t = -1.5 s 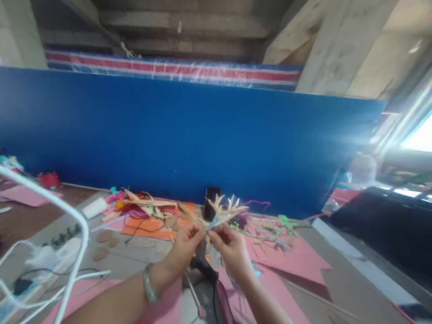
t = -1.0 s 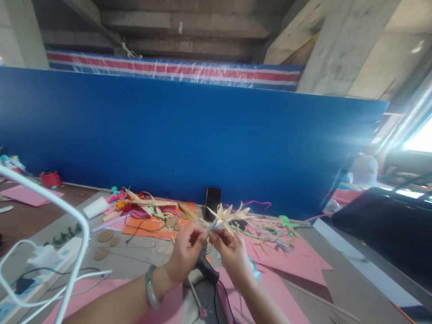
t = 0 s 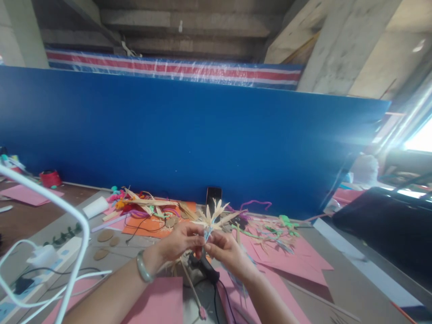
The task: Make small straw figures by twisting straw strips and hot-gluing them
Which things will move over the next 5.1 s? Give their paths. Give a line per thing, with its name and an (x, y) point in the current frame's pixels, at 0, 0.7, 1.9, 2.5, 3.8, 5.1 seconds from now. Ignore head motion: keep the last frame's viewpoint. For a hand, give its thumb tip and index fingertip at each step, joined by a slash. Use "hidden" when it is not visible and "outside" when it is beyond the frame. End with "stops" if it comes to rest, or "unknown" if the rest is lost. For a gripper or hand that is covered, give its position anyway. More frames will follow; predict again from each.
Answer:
straw sprig with blue-wrapped stem: (210, 225) (204, 222) (203, 223) (204, 220) (201, 216) (197, 213)
left hand: (208, 240)/(210, 243) (210, 242)/(207, 247) (211, 235)/(207, 238) (208, 239)/(205, 240) (206, 230)/(202, 233) (208, 231)/(203, 234)
right hand: (203, 245)/(204, 252) (203, 244)/(209, 250) (204, 239)/(206, 246) (205, 241)/(209, 247) (207, 238)/(204, 244) (206, 234)/(206, 243)

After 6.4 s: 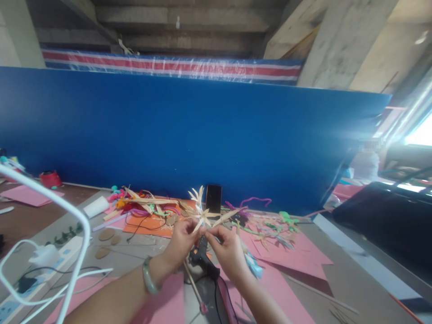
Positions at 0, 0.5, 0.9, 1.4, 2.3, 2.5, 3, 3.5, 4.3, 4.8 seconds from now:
straw sprig with blue-wrapped stem: (200, 214) (208, 211) (208, 211) (208, 209) (201, 209) (198, 208) (195, 207) (201, 205) (205, 205) (210, 205)
left hand: (207, 226)/(202, 236) (209, 228)/(207, 230) (208, 235)/(211, 237) (210, 231)/(207, 234) (209, 231)/(202, 234) (209, 230)/(201, 234) (210, 227)/(202, 229) (208, 230)/(207, 242) (206, 227)/(201, 231) (211, 234)/(207, 231)

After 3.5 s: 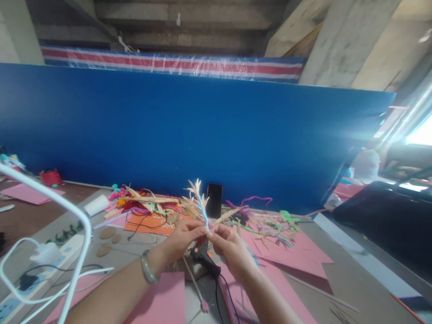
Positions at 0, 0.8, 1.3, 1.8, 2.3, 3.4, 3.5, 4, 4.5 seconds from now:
straw sprig with blue-wrapped stem: (202, 204) (206, 204) (210, 204) (207, 203) (192, 206) (210, 203) (205, 202) (195, 205) (201, 203)
left hand: (208, 229)/(208, 240) (207, 226)/(202, 230) (211, 233)/(207, 229) (207, 228)/(206, 236) (205, 226)/(200, 228) (207, 227)/(205, 233) (207, 226)/(203, 231) (207, 226)/(203, 228) (208, 227)/(206, 230)

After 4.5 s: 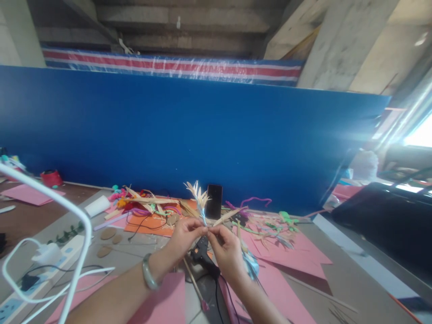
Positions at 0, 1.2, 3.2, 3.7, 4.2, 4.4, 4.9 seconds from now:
straw sprig with blue-wrapped stem: (201, 203) (207, 206) hidden (197, 205) (206, 213) (206, 213) (211, 221)
black hot glue gun: (205, 258) (205, 258) (234, 249) (239, 240) (232, 250) (233, 251) (238, 245)
right hand: (207, 230)/(206, 234) (212, 231)/(209, 235) (234, 262)/(228, 249) (236, 249)/(234, 255) (214, 260)/(221, 256) (214, 257)/(220, 262) (218, 253)/(222, 248)

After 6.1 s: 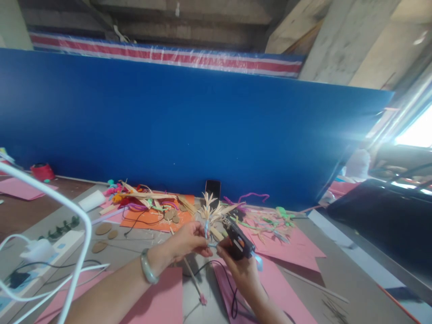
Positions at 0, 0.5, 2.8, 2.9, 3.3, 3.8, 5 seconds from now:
straw sprig with blue-wrapped stem: (207, 216) (208, 214) (205, 205) stops
black hot glue gun: (238, 239) (238, 239) hidden hidden (227, 246) stops
left hand: (214, 244)/(208, 236) (216, 234)/(207, 235) (207, 227)/(200, 227) stops

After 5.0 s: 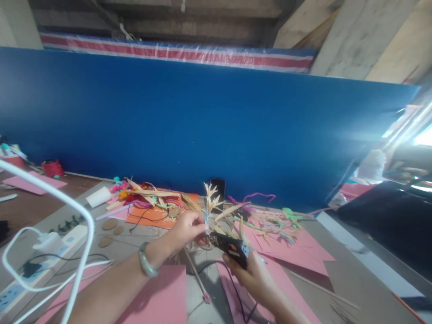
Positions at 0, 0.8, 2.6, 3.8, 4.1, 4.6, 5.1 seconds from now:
straw sprig with blue-wrapped stem: (209, 204) (207, 202) (209, 206) (211, 214) (205, 209) stops
black hot glue gun: (232, 247) hidden (279, 243) (279, 264) stops
left hand: (211, 227)/(206, 228) (211, 225)/(204, 225) (212, 229)/(204, 229) (220, 239)/(211, 239) (218, 233)/(210, 235) (219, 230)/(209, 233) (220, 231)/(213, 233)

